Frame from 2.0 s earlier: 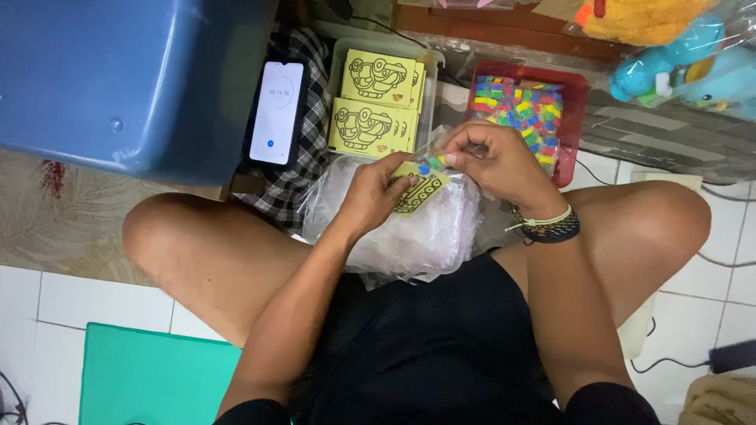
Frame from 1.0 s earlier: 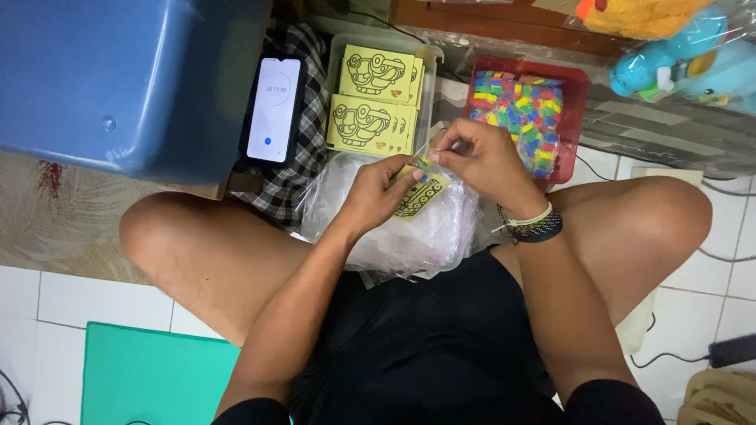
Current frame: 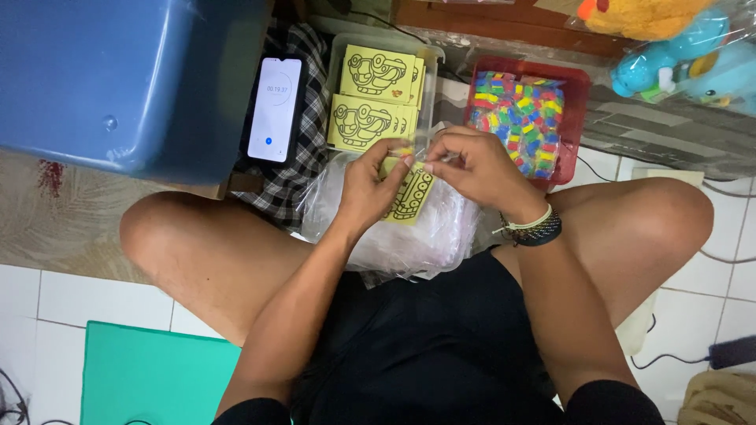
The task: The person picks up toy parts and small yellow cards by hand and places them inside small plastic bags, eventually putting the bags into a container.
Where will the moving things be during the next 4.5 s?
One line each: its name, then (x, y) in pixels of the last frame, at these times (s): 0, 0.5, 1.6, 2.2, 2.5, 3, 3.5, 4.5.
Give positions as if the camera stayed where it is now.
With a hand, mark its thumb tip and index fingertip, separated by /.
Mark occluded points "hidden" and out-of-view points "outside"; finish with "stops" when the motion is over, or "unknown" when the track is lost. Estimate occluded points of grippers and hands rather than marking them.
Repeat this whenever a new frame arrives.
yellow card with tank drawing: (406, 194) (409, 192) (416, 160) (412, 168) (421, 168) (427, 169) (398, 154) (403, 182)
small clear plastic bag: (410, 184) (412, 181) (419, 151) (415, 148) (421, 157) (429, 157) (398, 138) (404, 173)
strip of multicolored toy parts: (405, 153) hidden (408, 145) (407, 163) (407, 173) (411, 176) (385, 164) hidden
left hand: (406, 161)/(408, 148) (408, 162)/(408, 157) (410, 156)/(411, 143) (400, 150)/(402, 159) (410, 154)/(406, 123) (411, 158)/(413, 150) (382, 139)/(386, 135) (393, 145)/(395, 142)
right hand: (428, 170)/(430, 165) (433, 157)/(433, 157) (439, 139)/(440, 135) (436, 149)/(449, 91) (439, 139)/(442, 137) (457, 119)/(457, 128) (485, 144)/(500, 118) (414, 162)/(415, 163)

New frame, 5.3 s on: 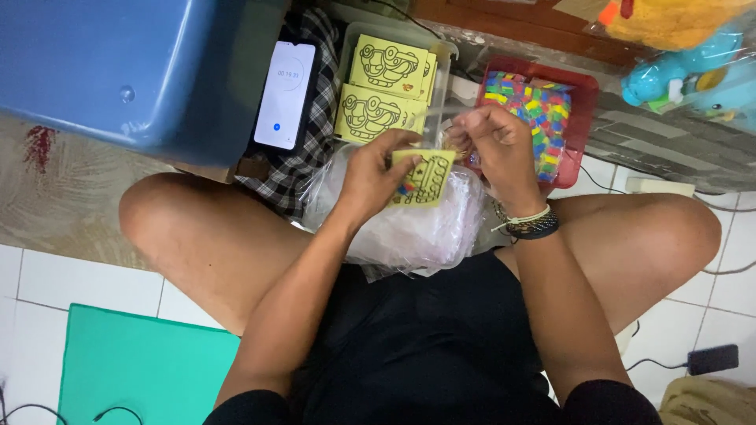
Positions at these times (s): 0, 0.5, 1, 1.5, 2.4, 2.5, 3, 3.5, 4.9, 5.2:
yellow card with tank drawing: (422, 177) (416, 172) (418, 158) (422, 158) (415, 154) (412, 153) (420, 149) (526, 125) (564, 322) (601, 321)
small clear plastic bag: (424, 163) (418, 156) (420, 143) (422, 152) (415, 154) (412, 153) (420, 149) (526, 125) (564, 322) (601, 321)
strip of multicolored toy parts: (405, 188) (403, 184) (404, 171) (408, 168) (401, 166) (400, 163) (411, 164) (495, 147) hidden hidden
left hand: (420, 162)/(422, 137) (414, 150)/(406, 128) (406, 145)/(382, 119) (404, 145)/(406, 146) (395, 138)/(399, 123) (396, 142)/(399, 130) (394, 135)/(392, 129) (411, 176)/(405, 155) (377, 187)/(379, 176) (372, 192)/(375, 187)
right hand: (466, 113)/(457, 120) (440, 138)/(453, 101) (436, 139)/(440, 118) (442, 135)/(439, 122) (437, 141)/(436, 124) (432, 143)/(439, 132) (443, 131)/(448, 116) (533, 107)/(548, 87) (539, 322)/(569, 315) (578, 303)/(584, 300)

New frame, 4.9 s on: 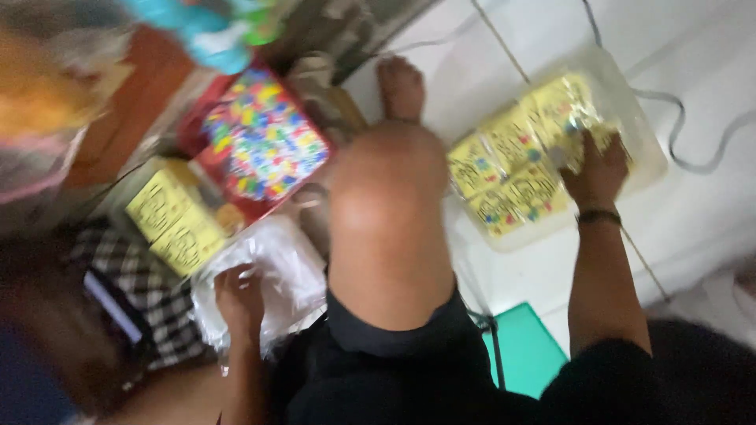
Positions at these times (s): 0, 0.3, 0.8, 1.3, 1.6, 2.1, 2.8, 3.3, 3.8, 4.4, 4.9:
small clear plastic bag: hidden hidden (239, 347) (198, 370) (205, 366) (126, 424) (95, 366) (110, 334) (106, 360) (121, 336) (104, 355)
left hand: (259, 276)/(253, 268) (248, 295)/(244, 292) (226, 340)/(226, 330) (171, 377)/(174, 370) (187, 363)/(186, 351) outside/(141, 345) (90, 368)/(65, 340) (117, 344)/(112, 337) (81, 353)/(65, 351) (101, 336)/(107, 327) (109, 337)/(113, 327)
right hand: (562, 170)/(586, 131) (531, 154)/(538, 141) (141, 372)/(96, 358) (182, 342)/(184, 329) (168, 340)/(174, 339) outside (64, 341)/(73, 339) (70, 302)/(77, 294) (116, 356)/(68, 302) (99, 318)/(105, 305) (79, 368)/(54, 365)

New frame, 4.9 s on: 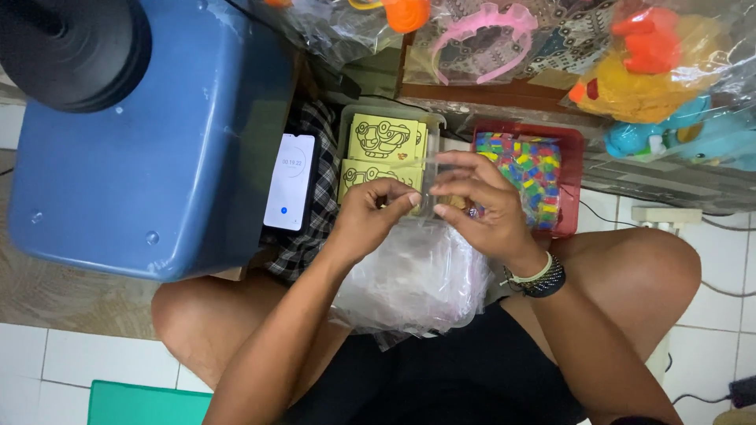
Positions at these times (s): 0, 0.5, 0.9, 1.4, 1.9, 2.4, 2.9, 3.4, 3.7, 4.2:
small clear plastic bag: (428, 213) (425, 211) (424, 211) (424, 212) (419, 211) (424, 221) (419, 237) (380, 213) (379, 203) (382, 195)
left hand: (413, 198)/(415, 193) (411, 204)/(417, 197) (415, 210)/(419, 202) (411, 203)/(413, 194) (413, 202)/(416, 191) (417, 210)/(415, 184) (421, 229)/(429, 222) (389, 188)/(391, 174) stops
right hand: (431, 208)/(430, 189) (431, 203)/(430, 176) (430, 207)/(432, 175) (441, 194)/(458, 147) (432, 209)/(431, 196) (428, 209)/(443, 212) (423, 215)/(436, 217) (512, 193)/(524, 177) (501, 198)/(511, 194) (510, 191)/(514, 186)

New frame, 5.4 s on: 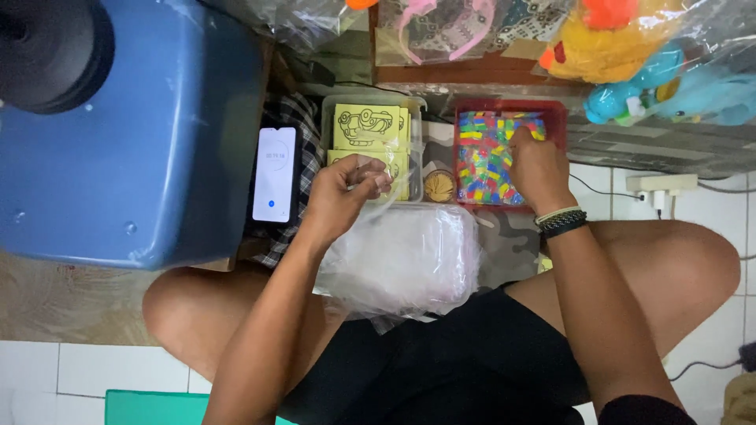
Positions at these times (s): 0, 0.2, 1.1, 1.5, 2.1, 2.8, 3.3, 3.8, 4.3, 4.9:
small clear plastic bag: (378, 196) (380, 196) (419, 209) (419, 209) (417, 210) (415, 215) (414, 215) (415, 205) (414, 199) (415, 188)
strip of multicolored toy parts: hidden hidden (447, 157) (436, 172) (424, 184) (419, 198) (411, 206) (411, 192) (406, 187) (411, 199)
left hand: (383, 180)/(384, 166) (383, 181)/(384, 168) (410, 211)/(417, 187) (408, 213)/(416, 190) (411, 214)/(414, 194) (411, 205)/(415, 196) (410, 208)/(417, 194) (411, 199)/(414, 182) (403, 187)/(409, 174) (411, 193)/(406, 161)
right hand: (514, 155)/(517, 149) (525, 150)/(525, 145) (460, 151)/(462, 145) (447, 166)/(448, 157) (432, 182)/(434, 174) (426, 193)/(428, 187) (420, 202)/(419, 195) (426, 189)/(428, 186) stops

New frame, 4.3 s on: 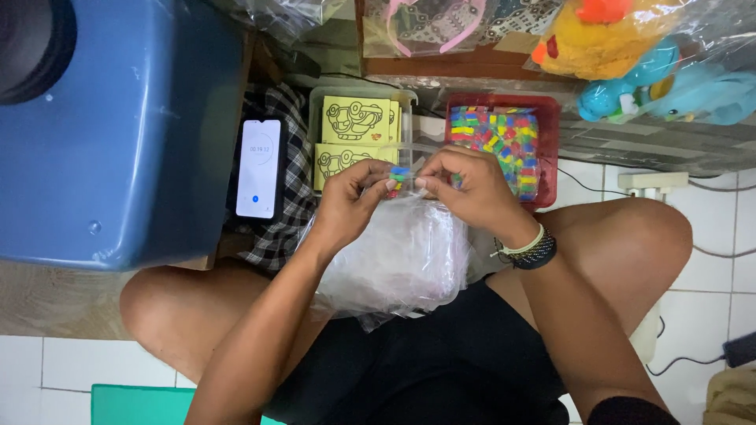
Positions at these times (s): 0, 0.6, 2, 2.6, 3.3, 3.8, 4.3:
small clear plastic bag: (405, 195) (406, 183) (306, 113) (311, 109) (356, 143) (389, 198) (389, 213)
strip of multicolored toy parts: (397, 182) (402, 195) (325, 159) (312, 158) (339, 180) (379, 207) (381, 215)
yellow card with car drawing: (356, 165) (356, 165) (356, 165) (357, 132) (483, 84) (471, 110) (444, 137)
left hand: (394, 183)/(400, 169) (402, 189)/(397, 156) (310, 134)/(307, 120) (312, 135)/(310, 119) (342, 166)/(343, 153) (385, 187)/(389, 181) (390, 192)/(401, 177)
right hand: (420, 182)/(423, 182) (417, 183)/(421, 182) (364, 178)/(371, 148) (347, 162)/(356, 141) (523, 83)/(525, 87) (507, 101)/(511, 95) (476, 118)/(470, 123)

